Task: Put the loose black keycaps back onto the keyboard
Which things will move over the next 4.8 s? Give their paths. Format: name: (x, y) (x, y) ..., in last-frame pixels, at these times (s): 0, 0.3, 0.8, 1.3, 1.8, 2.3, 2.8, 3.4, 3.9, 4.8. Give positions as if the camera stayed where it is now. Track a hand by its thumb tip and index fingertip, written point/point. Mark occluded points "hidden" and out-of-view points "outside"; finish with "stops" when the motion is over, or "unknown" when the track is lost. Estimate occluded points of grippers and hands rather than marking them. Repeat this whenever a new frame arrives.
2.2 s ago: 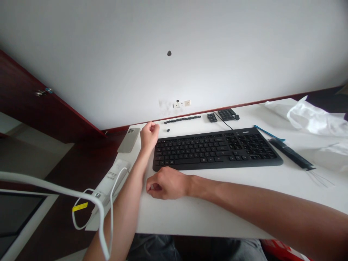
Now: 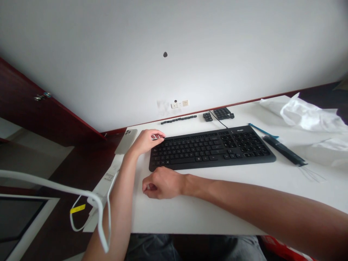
left hand: (163, 139)/(166, 137) (163, 141)/(166, 139) (163, 141)/(167, 140) (164, 141)/(167, 141) (164, 141)/(167, 139) (164, 142)/(167, 138) (163, 139)/(163, 139) (164, 139)/(164, 141) (163, 121)/(160, 136) (154, 127)/(154, 127)

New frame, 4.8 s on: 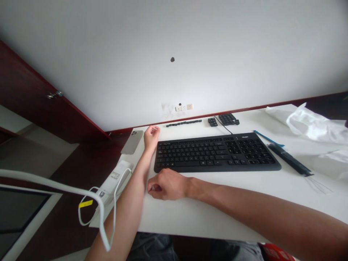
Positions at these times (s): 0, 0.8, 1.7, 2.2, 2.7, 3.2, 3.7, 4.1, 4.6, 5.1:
small black keycap: (167, 126) (167, 125) (170, 124) (179, 131) (178, 134) (174, 135) (171, 141) (173, 142) stops
small black keycap: (170, 125) (170, 125) (173, 124) (182, 132) (184, 135) stops
left hand: (160, 129)/(159, 130) (170, 128)/(170, 121) (173, 125)/(173, 123) (182, 135)/(183, 132) (180, 137)/(181, 134) (174, 137)/(176, 135) (170, 145)/(173, 142) (172, 144)/(174, 142) stops

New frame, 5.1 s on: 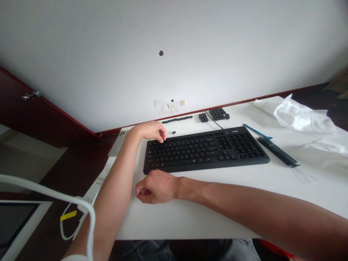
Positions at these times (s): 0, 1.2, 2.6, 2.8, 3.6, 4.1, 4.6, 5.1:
small black keycap: (174, 133) (174, 133) (174, 133) (174, 133) (173, 132) (169, 131) (169, 130) (166, 132)
left hand: (162, 142)/(164, 141) (163, 144)/(164, 142) (162, 143)/(164, 141) (162, 143)/(164, 141) (175, 132)/(175, 131) (171, 128)/(171, 130) (170, 132)/(171, 131) (166, 135)/(167, 134)

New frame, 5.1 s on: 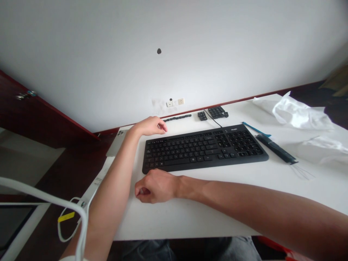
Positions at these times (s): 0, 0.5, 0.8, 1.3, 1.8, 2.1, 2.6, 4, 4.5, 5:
small black keycap: (165, 131) (166, 137) (167, 139) (167, 139) (167, 139) (166, 140) (166, 139) hidden hidden hidden
left hand: (165, 134)/(166, 133) (165, 140)/(167, 139) (166, 142)/(167, 140) (165, 141)/(167, 141) (166, 141)/(167, 141) (165, 141)/(167, 138) (166, 141)/(167, 140) (161, 124)/(161, 116) (160, 124)/(162, 123) (161, 127)/(160, 126)

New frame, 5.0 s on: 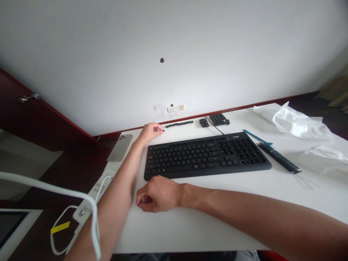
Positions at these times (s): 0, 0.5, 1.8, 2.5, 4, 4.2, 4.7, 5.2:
small black keycap: (163, 130) (162, 130) (174, 144) (175, 144) (173, 144) (173, 144) hidden hidden
left hand: (163, 132)/(162, 131) (163, 132)/(165, 130) (174, 147)/(174, 145) (174, 146)/(175, 146) (172, 146)/(174, 146) (172, 146)/(173, 145) (161, 126)/(162, 126) (168, 130)/(168, 123)

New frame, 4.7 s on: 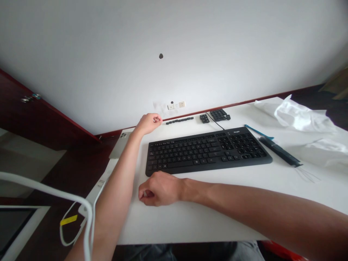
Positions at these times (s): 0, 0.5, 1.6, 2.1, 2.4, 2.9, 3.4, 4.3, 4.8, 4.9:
small black keycap: (167, 123) (167, 123) (166, 125) (170, 121) (176, 131) (178, 139) (177, 138) (173, 139) (168, 139) (167, 140)
left hand: (161, 123)/(162, 123) (169, 126)/(168, 120) (169, 128)/(169, 125) (169, 125)/(173, 123) (175, 133)/(174, 132) (176, 140)/(177, 139) (177, 141)/(177, 141) (174, 143)/(177, 143) stops
right hand: (146, 200)/(144, 203) (145, 200)/(142, 202) (145, 200)/(143, 203) (146, 200)/(144, 202) (144, 202)/(142, 203) (145, 202)/(142, 204) (144, 202)/(141, 204) (143, 202)/(139, 203) (143, 198)/(139, 201) (147, 181)/(142, 184)

